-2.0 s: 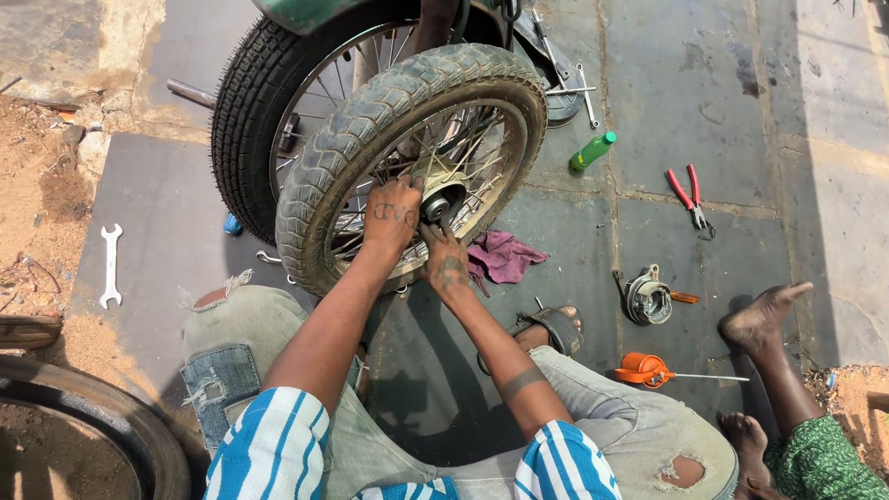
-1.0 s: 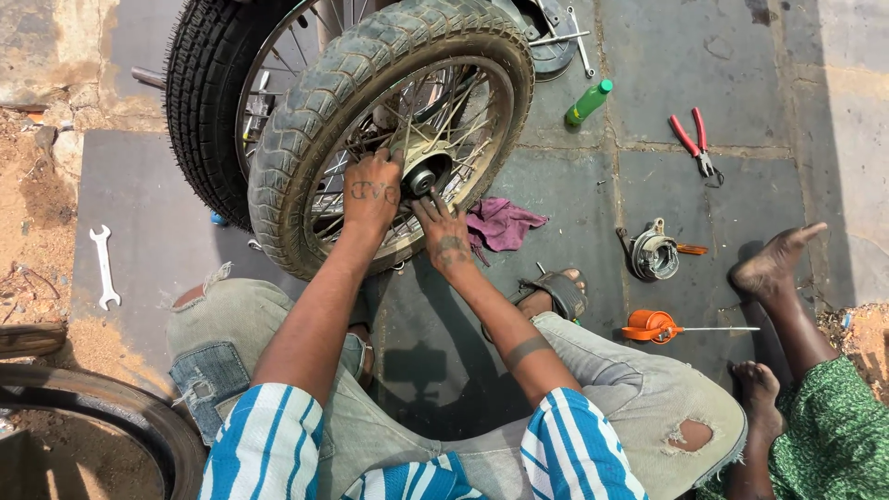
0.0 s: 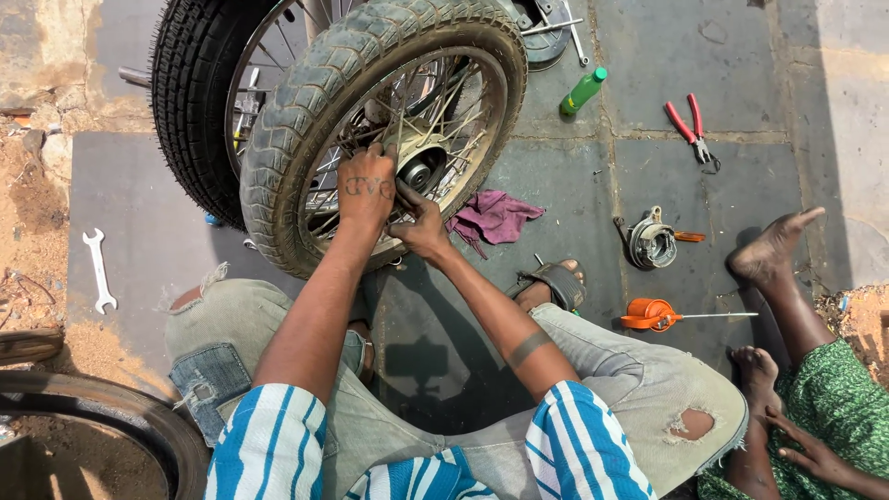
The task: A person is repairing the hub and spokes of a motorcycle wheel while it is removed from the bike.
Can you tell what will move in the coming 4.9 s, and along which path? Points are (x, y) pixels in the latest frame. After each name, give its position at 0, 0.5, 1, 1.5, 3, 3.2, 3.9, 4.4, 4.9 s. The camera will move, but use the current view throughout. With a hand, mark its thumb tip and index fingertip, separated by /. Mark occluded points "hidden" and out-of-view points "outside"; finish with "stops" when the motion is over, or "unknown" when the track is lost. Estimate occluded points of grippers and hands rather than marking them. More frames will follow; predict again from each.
spoked motorcycle wheel with worn grey tire: (388, 136) (392, 134) (396, 134) (394, 133) (396, 134) (391, 133) (428, 138) (430, 137) (440, 146)
left hand: (378, 169)/(384, 155) (382, 166)/(388, 154) (385, 165)/(389, 152) (383, 165)/(387, 153) (387, 163)/(391, 151) (385, 165)/(390, 151) (382, 172)/(293, 97) (371, 196)/(307, 122) (392, 215)/(324, 137)
right hand: (389, 231)/(393, 183) (425, 237)/(410, 195) (411, 234)/(405, 185) (401, 228)/(400, 181) (413, 225)/(413, 182) (417, 226)/(407, 189) (400, 192)/(409, 187) (395, 205)/(426, 186) (416, 198)/(432, 195)

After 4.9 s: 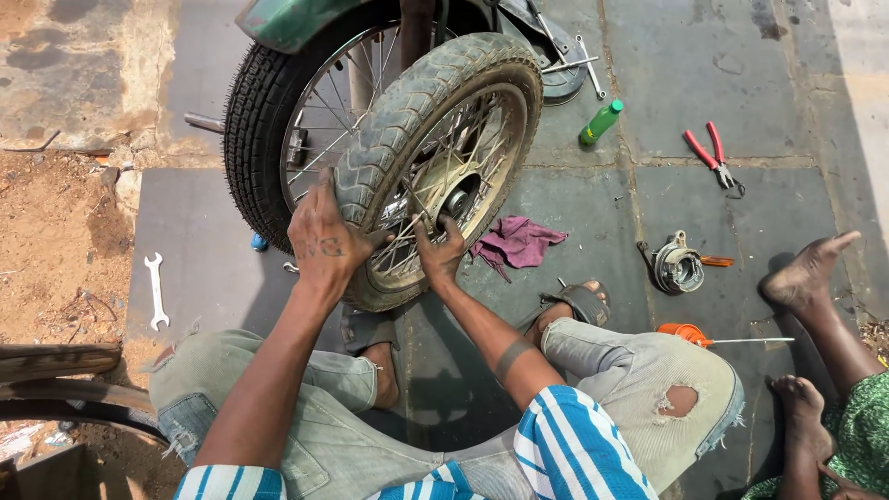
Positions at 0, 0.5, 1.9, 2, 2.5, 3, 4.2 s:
spoked motorcycle wheel with worn grey tire: (435, 172) (484, 165) (420, 153) (416, 153) (408, 161) (408, 160) (404, 169)
left hand: (386, 235)/(324, 164) (429, 240)/(394, 143) (399, 176)/(326, 98) (402, 179)/(326, 98) (388, 174)/(312, 85) (389, 151)/(323, 90) (379, 194)/(391, 156)
right hand: (416, 221)/(432, 219) (458, 198)/(464, 204) (430, 245)/(428, 206) (421, 241)/(424, 202) (393, 245)/(410, 206) (400, 244)/(416, 205) (411, 247)/(418, 200)

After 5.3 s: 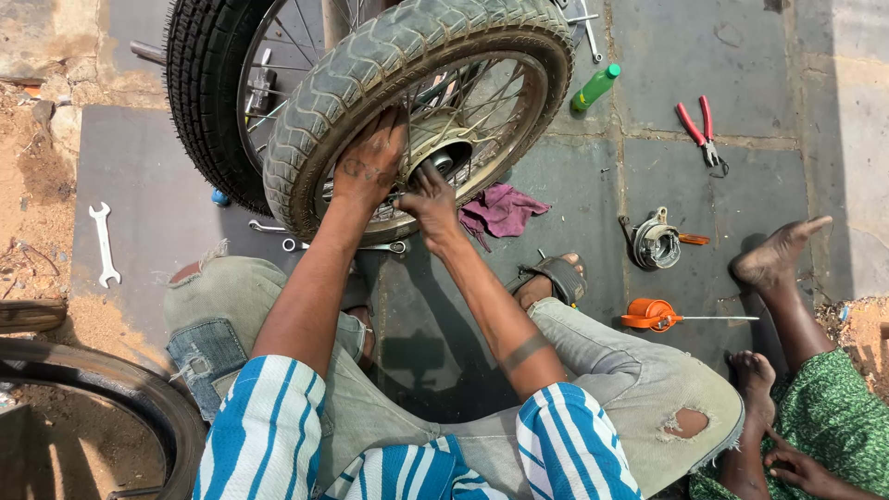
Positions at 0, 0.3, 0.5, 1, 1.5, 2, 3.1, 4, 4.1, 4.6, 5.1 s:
spoked motorcycle wheel with worn grey tire: (420, 118) (424, 121) (426, 120) (423, 115) (425, 114) (428, 115) (435, 132) (547, 135) (551, 132) (475, 137) (445, 129)
left hand: (388, 152)/(400, 124) (388, 149)/(402, 120) (387, 150)/(402, 119) (388, 146)/(401, 116) (389, 145)/(404, 115) (394, 150)/(406, 114) (397, 167)/(323, 144) (463, 230)/(428, 167) (458, 222)/(436, 158) (453, 149)/(429, 50) (406, 132)/(368, 49)
right hand: (406, 209)/(425, 166) (441, 223)/(430, 178) (407, 200)/(423, 154) (421, 216)/(428, 164) (425, 214)/(425, 172) (433, 212)/(433, 174) (419, 206)/(436, 182) (492, 183)/(511, 182) (492, 182)/(508, 177) (440, 210)/(445, 186) (418, 210)/(438, 181)

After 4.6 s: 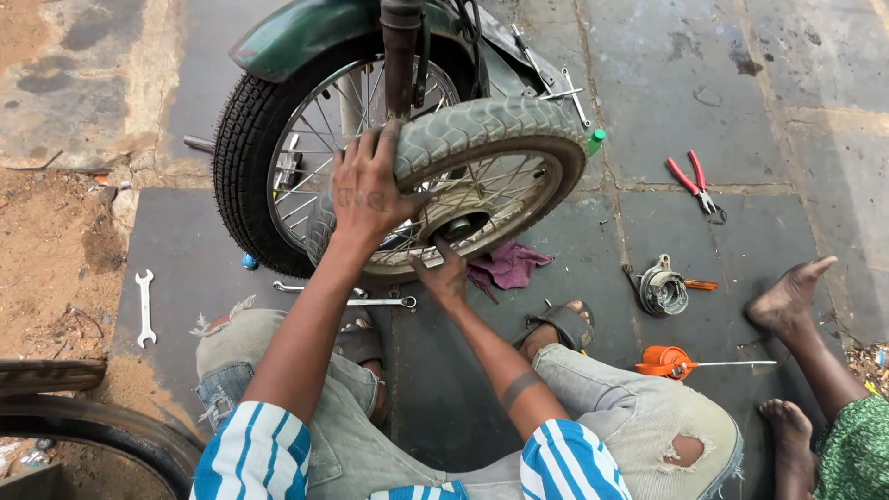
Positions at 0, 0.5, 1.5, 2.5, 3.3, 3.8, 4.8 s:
spoked motorcycle wheel with worn grey tire: (449, 190) (423, 185) (417, 182) (408, 179) (405, 184) (405, 182) (440, 189)
left hand: (422, 201)/(393, 123) (382, 189)/(344, 125) (393, 211)/(402, 178) (389, 218)/(397, 192) (389, 222)/(399, 191) (390, 223)/(404, 188) (407, 213)/(349, 171)
right hand: (428, 258)/(431, 236) (409, 260)/(427, 232) (437, 264)/(428, 229) (401, 261)/(411, 223) (417, 270)/(413, 232) (418, 271)/(409, 231) (415, 239)/(429, 226)

